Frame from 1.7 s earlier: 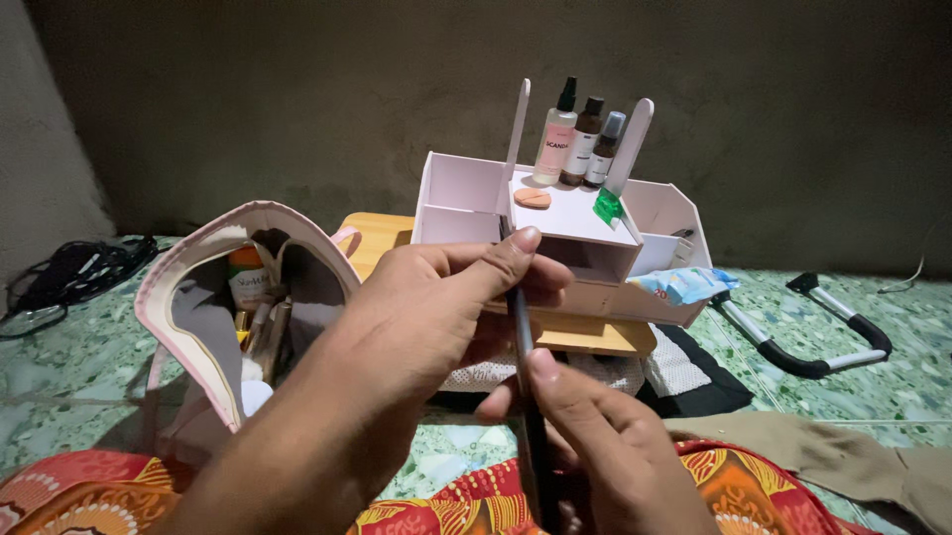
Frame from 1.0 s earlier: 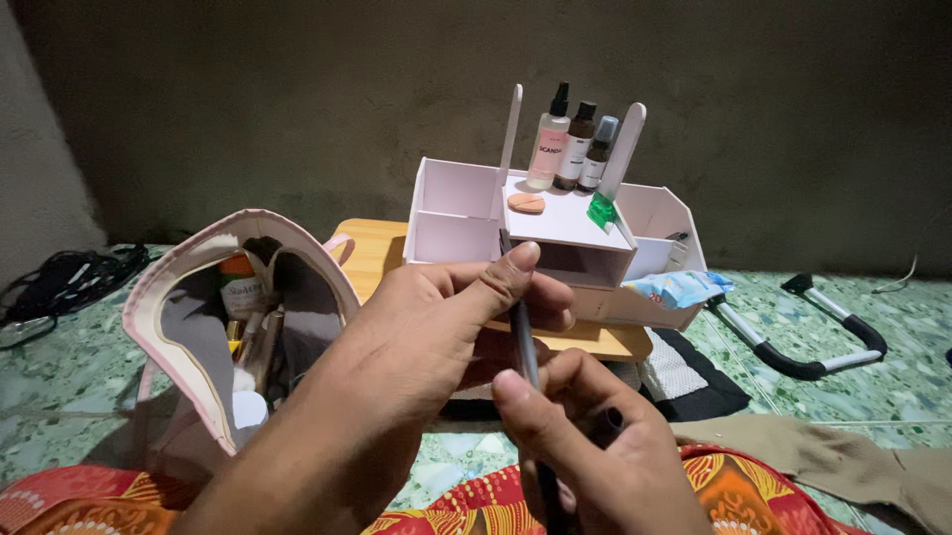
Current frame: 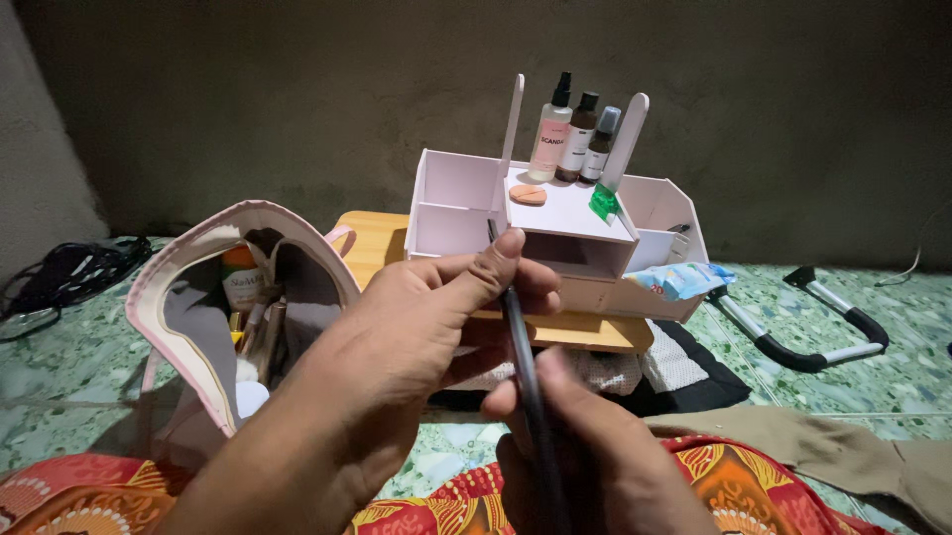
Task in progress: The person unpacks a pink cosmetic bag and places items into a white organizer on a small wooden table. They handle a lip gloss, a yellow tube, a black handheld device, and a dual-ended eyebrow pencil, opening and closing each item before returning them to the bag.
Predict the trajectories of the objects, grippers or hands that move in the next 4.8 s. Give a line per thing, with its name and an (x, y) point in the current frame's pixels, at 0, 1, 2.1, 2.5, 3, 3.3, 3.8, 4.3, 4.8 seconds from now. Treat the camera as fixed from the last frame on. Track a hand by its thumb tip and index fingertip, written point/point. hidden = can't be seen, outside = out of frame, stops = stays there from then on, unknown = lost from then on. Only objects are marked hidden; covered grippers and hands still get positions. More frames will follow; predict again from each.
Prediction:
black eyebrow pencil: (525, 372) (483, 371) (489, 370) (476, 372) stops
left hand: (504, 246)/(541, 308) (463, 243)/(511, 287) (462, 230)/(502, 266) (450, 239)/(491, 278) (452, 225)/(495, 268) (446, 232)/(491, 272) (446, 244)/(488, 280) (436, 244)/(478, 284) (430, 240)/(477, 285)
right hand: (560, 354)/(501, 416) (490, 405)/(487, 417) (484, 409)/(494, 412) (482, 414)/(484, 419) (488, 400)/(469, 423) (496, 379)/(467, 400) (495, 382)/(465, 412) (484, 402)/(486, 414) (467, 418)/(486, 421)

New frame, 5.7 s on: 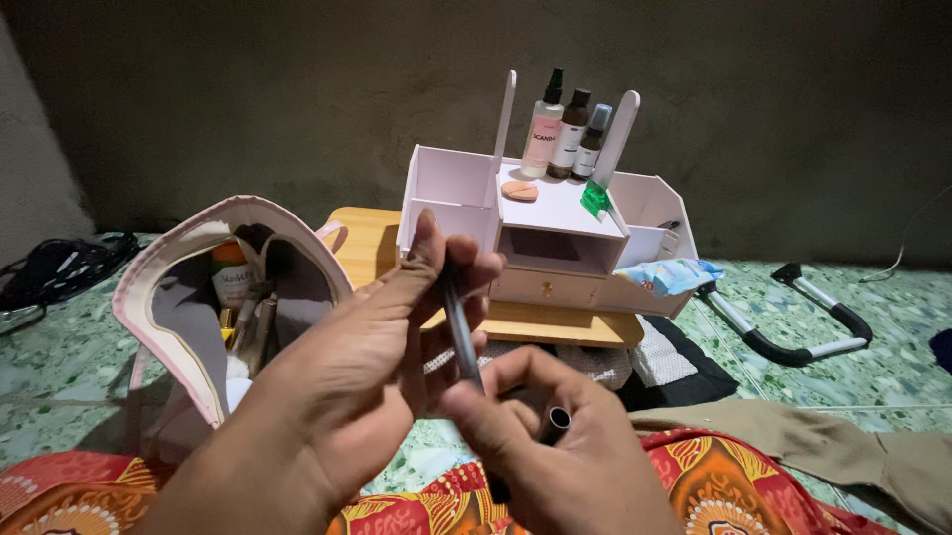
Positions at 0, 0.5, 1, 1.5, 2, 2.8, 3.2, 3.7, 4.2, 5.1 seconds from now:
black eyebrow pencil: (467, 361) (458, 361) (459, 363) (461, 372) (459, 372) (450, 378) (456, 374) (487, 377) (441, 376) (472, 401)
black pencil cap: (555, 425) (557, 423) (553, 424) (543, 428) (543, 429) (544, 435) (550, 430) (563, 425) (557, 405) (546, 374)
left hand: (422, 228)/(468, 263) (407, 220)/(458, 263) (406, 230)/(454, 275) (413, 231)/(461, 271) (409, 237)/(454, 269) (408, 237)/(459, 285) (408, 240)/(454, 277) (457, 284)/(502, 327) (464, 378)/(464, 391) (482, 426)/(484, 441)
right hand: (468, 393)/(474, 401) (472, 396)/(476, 399) (462, 405)/(477, 418) (452, 412)/(481, 421) (446, 409)/(476, 419) (459, 399)/(450, 423) (458, 395)/(443, 417) (468, 390)/(474, 419) (538, 382)/(518, 379) (566, 333)/(560, 367)

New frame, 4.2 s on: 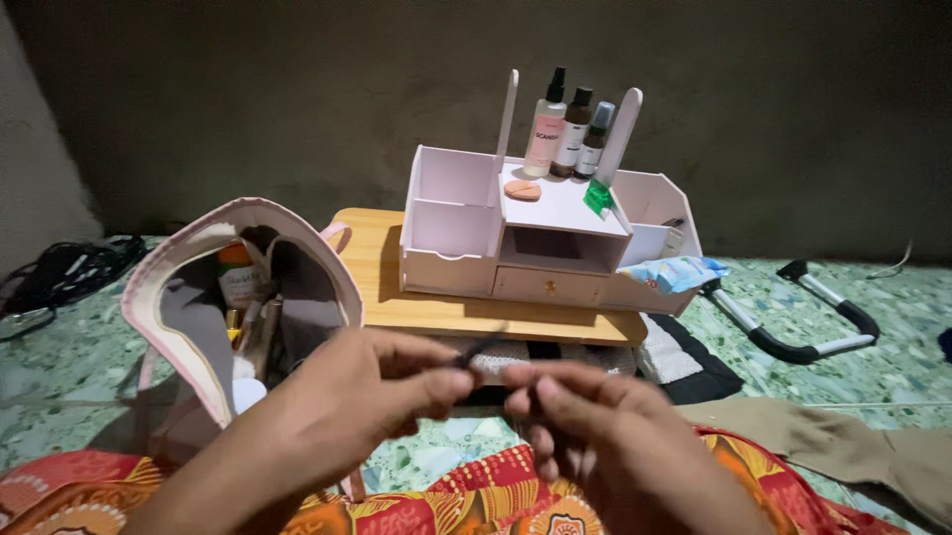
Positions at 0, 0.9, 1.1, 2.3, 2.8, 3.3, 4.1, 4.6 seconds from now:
black eyebrow pencil: (443, 376) (475, 400) (478, 406) (537, 476) (345, 361) (400, 308) hidden hidden
black pencil cap: (560, 404) (549, 373) (544, 379) (587, 459) hidden hidden hidden hidden
pink cosmetic bag: (240, 327) (240, 327) (240, 327) (240, 327) (240, 327) (224, 316) (231, 311) (236, 305)
left hand: (467, 378)/(467, 391) (485, 426)/(487, 440) (495, 431)/(495, 442) (533, 476)/(527, 480) (323, 327)/(345, 349) (342, 455)/(322, 387) (297, 425)/(289, 416) (301, 438)/(305, 424)
right hand: (541, 381)/(521, 378) (569, 332)/(563, 366) (556, 333)/(551, 371) (658, 283)/(559, 348) (464, 405)/(471, 386) (437, 282)/(433, 291) (322, 353)/(325, 356) (326, 391)/(327, 376)

